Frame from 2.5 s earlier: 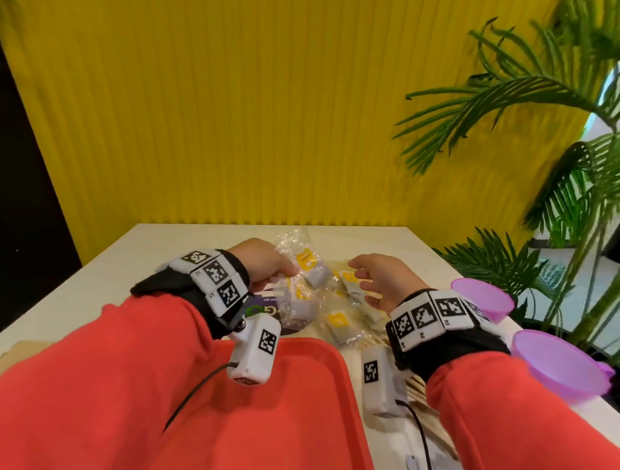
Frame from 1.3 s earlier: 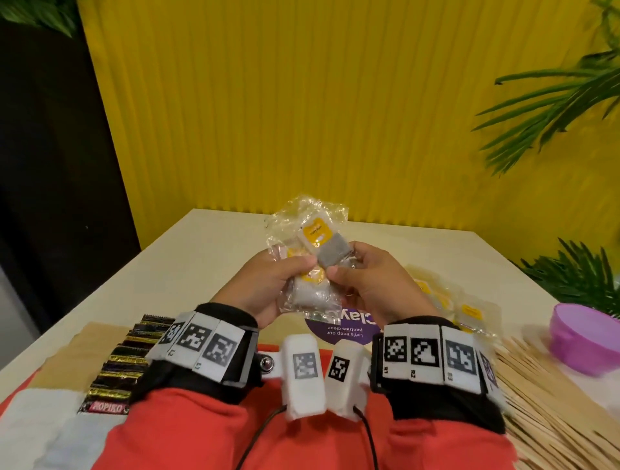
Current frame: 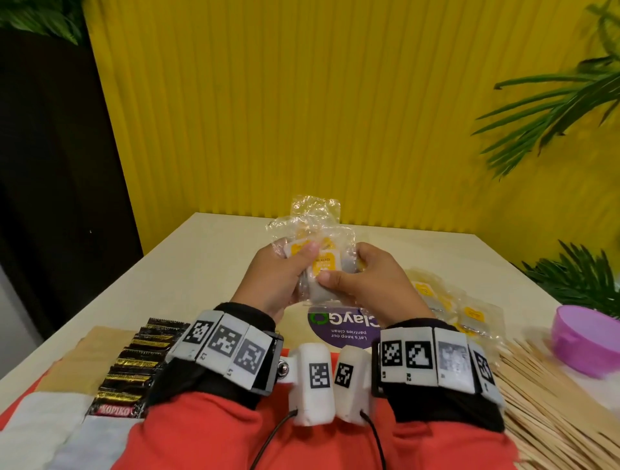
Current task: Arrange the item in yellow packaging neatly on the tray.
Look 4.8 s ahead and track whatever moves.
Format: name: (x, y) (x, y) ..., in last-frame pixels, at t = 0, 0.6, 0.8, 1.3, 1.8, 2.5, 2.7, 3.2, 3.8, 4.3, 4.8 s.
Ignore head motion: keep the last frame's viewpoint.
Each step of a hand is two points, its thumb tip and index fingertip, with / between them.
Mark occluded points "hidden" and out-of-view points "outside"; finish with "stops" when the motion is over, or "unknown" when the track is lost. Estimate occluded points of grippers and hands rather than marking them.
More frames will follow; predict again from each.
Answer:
bunch of yellow-label tea bags in clear wrappers: (317, 252) (311, 253) (316, 251) (326, 246) (338, 252) (329, 269) (338, 269) (343, 240) (359, 235) (350, 225) (350, 231)
left hand: (318, 240)/(326, 238) (312, 245)/(308, 235) (311, 240)/(307, 233) (317, 245)/(319, 240) (359, 284)/(354, 262) (342, 301)/(350, 277) (350, 284)/(346, 260) (342, 281)/(342, 256) (342, 256)/(336, 237) (340, 252)/(346, 212) (296, 210)/(339, 218)
right hand: (310, 274)/(330, 260) (348, 248)/(343, 260) (337, 256)/(351, 270) (345, 255)/(339, 245) (332, 258)/(331, 242) (321, 270)/(312, 254) (338, 249)/(329, 245) (355, 231)/(342, 225) (358, 234)/(349, 213) (335, 229)/(345, 192) (337, 237)/(349, 202)

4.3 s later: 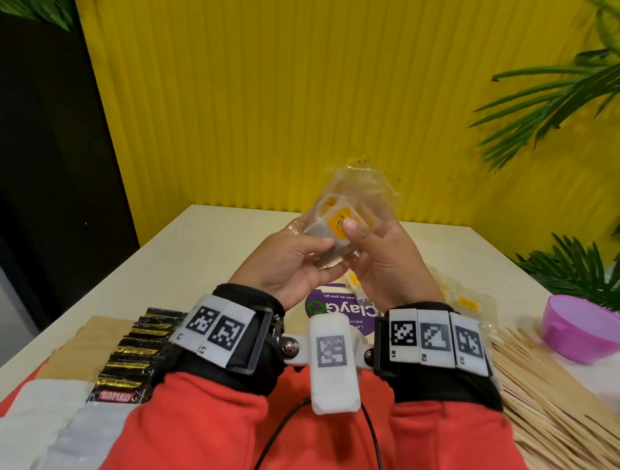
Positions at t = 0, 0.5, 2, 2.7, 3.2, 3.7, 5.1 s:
bunch of yellow-label tea bags in clear wrappers: (347, 215) (347, 221) (385, 216) outside outside (608, 274) outside
left hand: (337, 242)/(343, 202) (294, 200)/(336, 208) (325, 193)/(334, 206) (451, 300)/(422, 293) unknown
right hand: (332, 219)/(342, 182) (334, 227)/(347, 192) (356, 216)/(362, 212) outside (577, 262)/(595, 254) (556, 273)/(571, 267) (613, 288)/outside

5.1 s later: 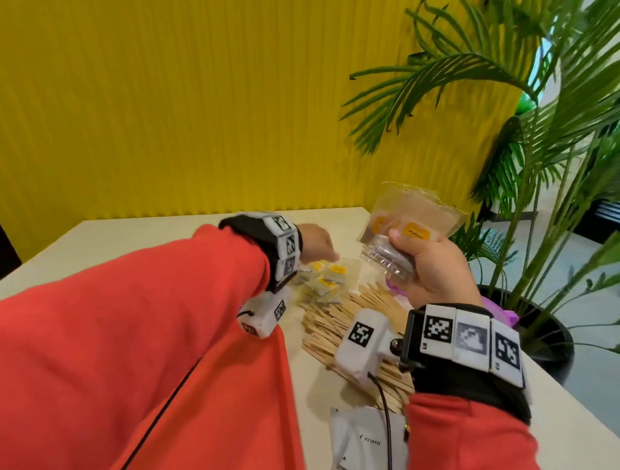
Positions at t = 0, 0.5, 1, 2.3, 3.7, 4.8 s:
bunch of yellow-label tea bags in clear wrappers: (407, 229) (410, 234) (407, 234) (421, 241) (406, 240) (400, 239)
right hand: (384, 233)/(390, 226) (386, 237)/(393, 230) (384, 238)/(390, 230) (397, 243)/(397, 237) (385, 243)/(388, 237) (382, 244)/(382, 237)

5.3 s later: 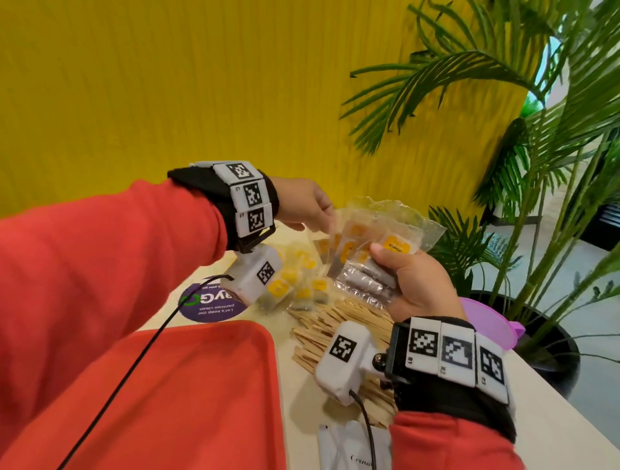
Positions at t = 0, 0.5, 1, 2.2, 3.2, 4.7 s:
bunch of yellow-label tea bags in clear wrappers: (380, 248) (344, 232) (183, 300) (88, 372) (73, 369) (65, 408)
left hand: (329, 229)/(330, 229) (299, 188)/(299, 213) (143, 363)/(158, 348) (10, 376)/outside (27, 334)/(50, 320) (34, 325)/(62, 315)
right hand: (364, 249)/(363, 250) (319, 230)/(314, 225) (138, 325)/(140, 324) outside/(41, 436) outside/(19, 437) outside

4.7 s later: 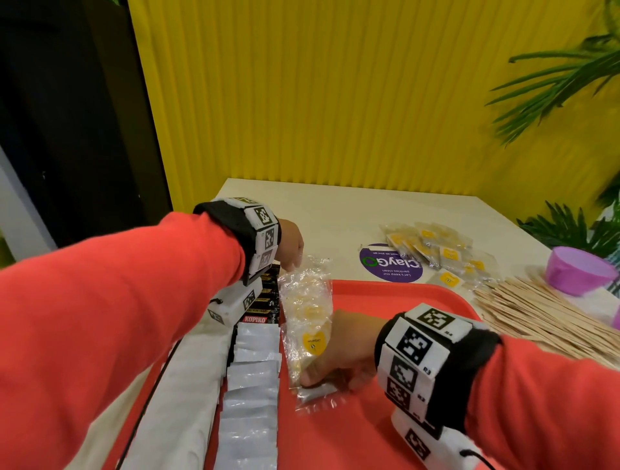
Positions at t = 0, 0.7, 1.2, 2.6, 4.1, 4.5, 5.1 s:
bunch of yellow-label tea bags in clear wrappers: (309, 329) (309, 337) (309, 337) (309, 337) (313, 356) stops
left hand: (294, 265)/(299, 260) (297, 218)/(281, 239) (315, 217)/(301, 241) (260, 283)/(251, 274) (314, 322)/(320, 321) (294, 325)/(298, 307) (283, 293)/(289, 287)
right hand: (300, 381)/(329, 369) (332, 244)/(335, 280) (321, 248)/(320, 281) (327, 271)/(333, 298) (343, 404)/(357, 356) (314, 418)/(342, 421) (337, 340)/(337, 346)

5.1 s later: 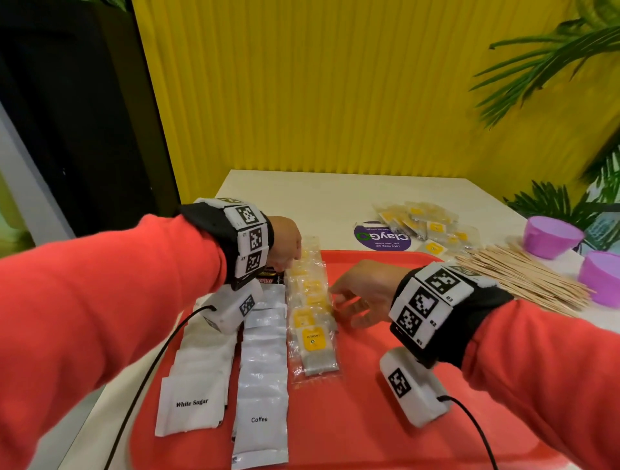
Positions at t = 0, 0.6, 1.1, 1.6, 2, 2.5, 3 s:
left hand: (287, 259)/(292, 256) (290, 237)/(295, 235) (293, 245)/(290, 239) (287, 239)/(288, 234) (293, 256)/(300, 230) (297, 241)/(300, 240) (300, 241)/(303, 227)
right hand: (334, 294)/(333, 297) (327, 257)/(332, 270) (332, 275)/(332, 278) (318, 249)/(321, 256) (304, 293)/(317, 287) (312, 300)/(323, 279) (319, 328)/(327, 318)

